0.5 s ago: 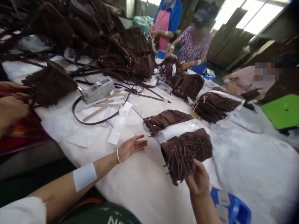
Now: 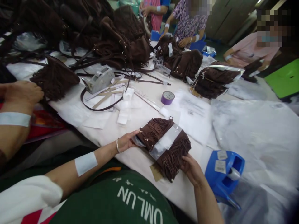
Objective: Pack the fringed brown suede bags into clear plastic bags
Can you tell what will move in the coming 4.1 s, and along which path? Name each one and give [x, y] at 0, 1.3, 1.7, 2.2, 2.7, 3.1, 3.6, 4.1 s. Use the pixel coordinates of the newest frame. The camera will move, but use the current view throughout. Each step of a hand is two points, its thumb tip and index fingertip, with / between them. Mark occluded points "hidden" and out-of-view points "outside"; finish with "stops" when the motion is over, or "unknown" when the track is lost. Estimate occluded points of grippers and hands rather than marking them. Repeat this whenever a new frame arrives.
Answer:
left hand: [138, 131]/[144, 135] [151, 166]/[155, 160] [138, 157]/[136, 158] [154, 152]/[153, 144] [146, 143]/[146, 140] [147, 132]/[146, 128] [148, 121]/[147, 121] [149, 129]/[153, 123]
right hand: [182, 157]/[181, 150] [160, 154]/[162, 143] [160, 154]/[162, 142] unknown

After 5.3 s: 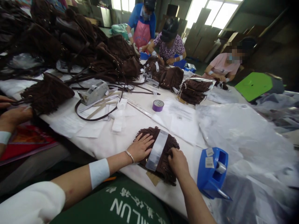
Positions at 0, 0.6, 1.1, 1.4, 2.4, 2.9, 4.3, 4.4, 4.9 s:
fringed brown suede bag: [158, 151] [156, 152] [160, 154] [158, 155] [156, 162] [155, 157] [157, 155] stops
left hand: [151, 149]/[155, 141] [153, 153]/[156, 143] [149, 158]/[154, 151] [148, 170]/[158, 162] [146, 173]/[156, 169] [157, 189]/[166, 172] [154, 160]/[158, 150] [154, 160]/[159, 148] [152, 165]/[162, 166]
right hand: [171, 156]/[170, 152] [168, 178]/[166, 166] [183, 191]/[181, 182] [155, 185]/[156, 172] [183, 176]/[182, 167] [175, 198]/[182, 179] [178, 161]/[178, 151] [181, 166]/[183, 156] [171, 190]/[167, 180]

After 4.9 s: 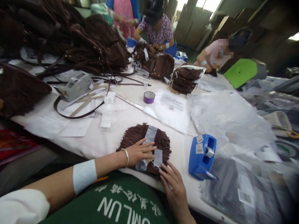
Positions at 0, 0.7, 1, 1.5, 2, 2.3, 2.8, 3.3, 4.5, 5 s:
fringed brown suede bag: [146, 146] [143, 149] [142, 148] [146, 140] [146, 150] stops
clear plastic bag with barcode: [172, 110] [172, 110] [172, 110] [173, 109] [173, 108] [174, 108] [177, 111] [176, 106] [158, 123] [155, 131]
left hand: [144, 158]/[155, 158] [142, 137]/[149, 136] [163, 122]/[166, 123] [164, 110]/[162, 111] [166, 115]/[163, 113] [170, 119]/[167, 117] [170, 100]/[170, 103] [148, 106]/[150, 103] unknown
right hand: [164, 179]/[159, 171] [149, 143]/[152, 131] [144, 143]/[149, 131] [159, 136]/[160, 127] [175, 115]/[170, 117] [174, 114]/[170, 119] [180, 122]/[172, 127] [193, 130]/[192, 124] [171, 144]/[170, 140] [177, 153]/[176, 150]

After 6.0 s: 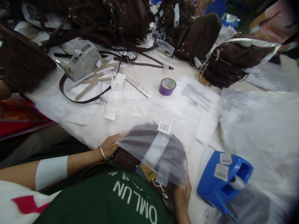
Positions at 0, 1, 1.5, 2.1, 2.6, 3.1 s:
fringed brown suede bag: [150, 159] [150, 159] [150, 159] [150, 159] [157, 146] [165, 138]
clear plastic bag with barcode: [156, 143] [140, 174] [153, 159] [151, 163] [149, 159] [162, 151]
left hand: [127, 139]/[132, 136] [96, 191]/[97, 193] [112, 162]/[124, 162] [113, 153]/[119, 149] [122, 169]/[127, 166] [181, 202]/[174, 193]
right hand: [181, 171]/[178, 165] outside/[157, 210] [176, 214]/[168, 202] [163, 204]/[160, 187] [145, 177]/[151, 163] [122, 204]/[119, 187]

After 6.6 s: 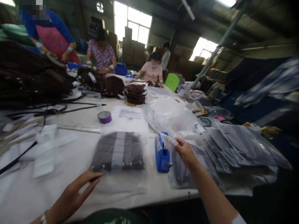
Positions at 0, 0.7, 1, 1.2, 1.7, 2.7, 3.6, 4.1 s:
clear plastic bag with barcode: [119, 163] [119, 163] [119, 163] [119, 163] [119, 163] [119, 163] [118, 160] [117, 155]
small clear packet of paper slips: [169, 142] [131, 169] [137, 167] [143, 167] [141, 167] [190, 127] hidden hidden
small translucent paper slip: hidden hidden hidden hidden [132, 162] [121, 153] [136, 181] hidden
left hand: [99, 183]/[103, 173] [124, 172]/[125, 183] [125, 160]/[125, 169] [127, 154]/[132, 161] [130, 151]/[131, 161] [122, 151]/[122, 153] [102, 189]/[109, 182] [104, 173]/[110, 169]
right hand: [172, 143]/[171, 146] [131, 175]/[129, 177] [140, 171]/[141, 171] [144, 167]/[145, 169] [145, 166]/[148, 171] [189, 138]/[186, 137] [136, 174]/[138, 172] unknown

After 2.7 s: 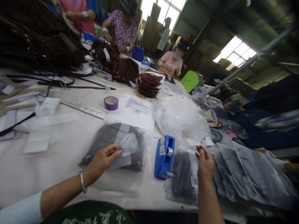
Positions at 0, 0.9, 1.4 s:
small translucent paper slip: [122, 152] [134, 192] hidden
left hand: [124, 151]/[123, 152] [94, 187]/[104, 180] [99, 174]/[107, 171]
right hand: [202, 154]/[198, 151] [135, 185]/[138, 181] unknown

